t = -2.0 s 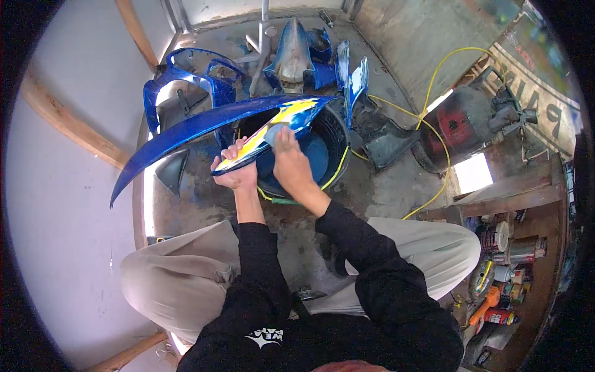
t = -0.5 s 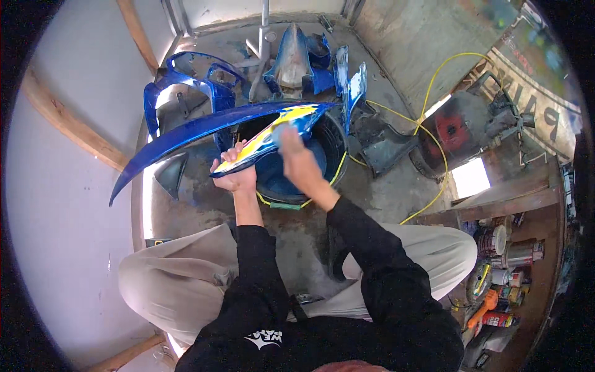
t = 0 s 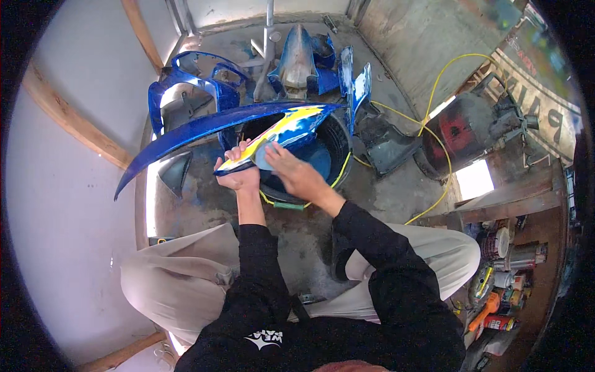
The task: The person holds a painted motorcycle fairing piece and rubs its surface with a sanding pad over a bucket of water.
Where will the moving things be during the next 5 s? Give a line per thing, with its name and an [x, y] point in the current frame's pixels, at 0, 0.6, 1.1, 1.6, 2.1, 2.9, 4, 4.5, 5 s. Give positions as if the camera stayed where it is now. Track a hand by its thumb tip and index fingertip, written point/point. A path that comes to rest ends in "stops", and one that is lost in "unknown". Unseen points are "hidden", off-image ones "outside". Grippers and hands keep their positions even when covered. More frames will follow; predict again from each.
gray-blue sanding pad: [263, 155] [305, 121] [271, 143] [266, 145] [312, 116] [292, 128] [280, 137] [275, 141] [303, 128]
right hand: [282, 167]/[273, 148] [303, 136]/[303, 120] [287, 156]/[280, 138] [283, 156]/[277, 138] [313, 130]/[313, 113] [298, 143]/[289, 125] [282, 150]/[279, 132] [285, 152]/[282, 132] [299, 139]/[302, 123]

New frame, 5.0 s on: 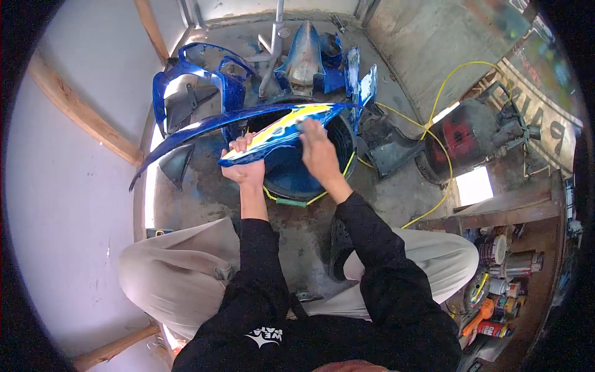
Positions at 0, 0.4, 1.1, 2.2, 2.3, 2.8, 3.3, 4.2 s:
gray-blue sanding pad: [306, 126] [286, 136] [270, 144] [312, 124] [311, 124] [288, 134] [276, 138] [272, 143]
left hand: [222, 148]/[234, 150] [221, 149]/[232, 151] [221, 150]/[231, 151] [223, 147]/[233, 149] [220, 148]/[232, 150] [208, 153]/[234, 156] stops
right hand: [302, 136]/[305, 120] [289, 144]/[289, 126] [279, 153]/[276, 135] [310, 133]/[306, 122] [310, 130]/[308, 119] [289, 145]/[284, 132] [288, 145]/[282, 135] [278, 154]/[273, 139]

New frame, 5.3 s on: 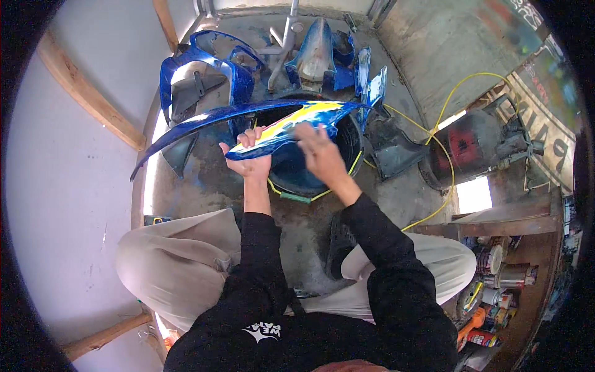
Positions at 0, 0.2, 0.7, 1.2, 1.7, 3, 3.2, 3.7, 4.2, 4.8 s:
gray-blue sanding pad: [298, 132] [324, 125] [299, 130] [294, 134] [279, 140] [306, 129] [293, 134] [306, 128] [318, 115] [312, 128]
right hand: [303, 141]/[299, 127] [318, 131]/[313, 121] [298, 140]/[297, 127] [298, 145]/[294, 129] [289, 149]/[285, 131] [310, 136]/[305, 124] [303, 141]/[294, 127] [318, 133]/[311, 121] [319, 125]/[317, 112] [328, 134]/[312, 116]

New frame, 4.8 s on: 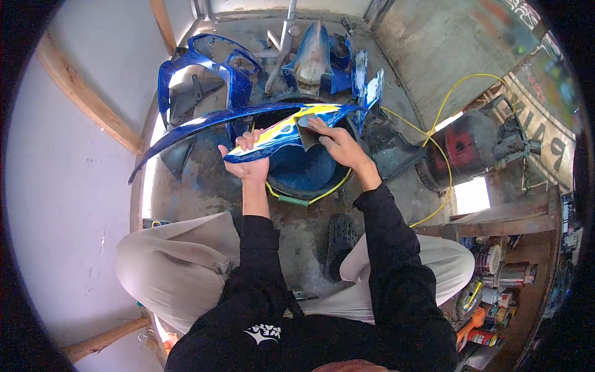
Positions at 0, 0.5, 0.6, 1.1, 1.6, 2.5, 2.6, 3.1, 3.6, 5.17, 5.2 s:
gray-blue sanding pad: [307, 131] [301, 128] [301, 126] [299, 124] [282, 141] [316, 128] [318, 126] [326, 125] [295, 133] [302, 131] [288, 136]
right hand: [323, 138]/[307, 119] [311, 138]/[305, 117] [310, 144]/[304, 120] [307, 137]/[297, 114] [299, 149]/[286, 135] [319, 131]/[316, 120] [322, 132]/[317, 120] [324, 136]/[315, 119] [303, 144]/[294, 129] [314, 138]/[306, 124] [304, 142]/[294, 127]

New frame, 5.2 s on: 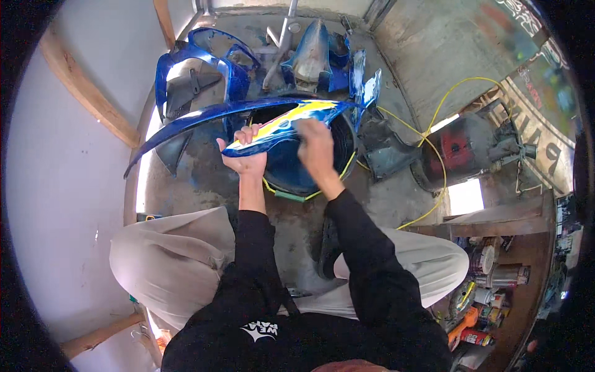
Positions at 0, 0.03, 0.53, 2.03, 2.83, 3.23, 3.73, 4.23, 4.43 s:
gray-blue sanding pad: [300, 126] [287, 132] [277, 139] [320, 124] [331, 118] [337, 116] [331, 114] [299, 118] [319, 112]
left hand: [216, 134]/[241, 144] [214, 135]/[239, 144] [214, 136]/[238, 145] [210, 138]/[238, 149] stops
right hand: [313, 135]/[305, 120] [303, 138]/[293, 122] [296, 145]/[281, 130] [317, 126]/[312, 117] [330, 124]/[321, 113] [333, 122]/[324, 109] [330, 119]/[321, 109] [314, 122]/[304, 111] [323, 117]/[314, 107]

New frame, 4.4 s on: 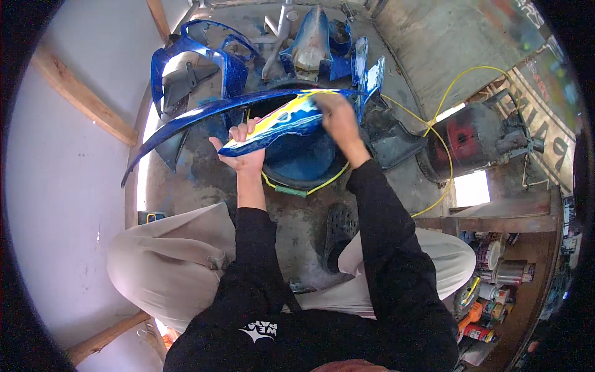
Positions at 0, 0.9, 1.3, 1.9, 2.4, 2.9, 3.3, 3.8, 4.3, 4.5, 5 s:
gray-blue sanding pad: [319, 102] [340, 109] [332, 112] [280, 132] [287, 125] [285, 122] [271, 133] [271, 137] [286, 127] [303, 117] [287, 124]
left hand: [204, 137]/[233, 143] [204, 135]/[235, 139] [206, 133]/[238, 140] [201, 137]/[232, 141] [201, 136]/[231, 143] [204, 136]/[235, 143] [202, 137]/[234, 142] [209, 128]/[234, 146] [211, 127]/[235, 143] [212, 127]/[238, 143] [207, 131]/[236, 144]
right hand: [324, 107]/[313, 98] [334, 111]/[326, 100] [330, 111]/[324, 104] [295, 133]/[284, 124] [300, 128]/[290, 119] [294, 123]/[286, 117] [280, 133]/[272, 124] [287, 139]/[276, 130] [298, 132]/[289, 123] [306, 121]/[298, 112] [299, 124]/[292, 115]

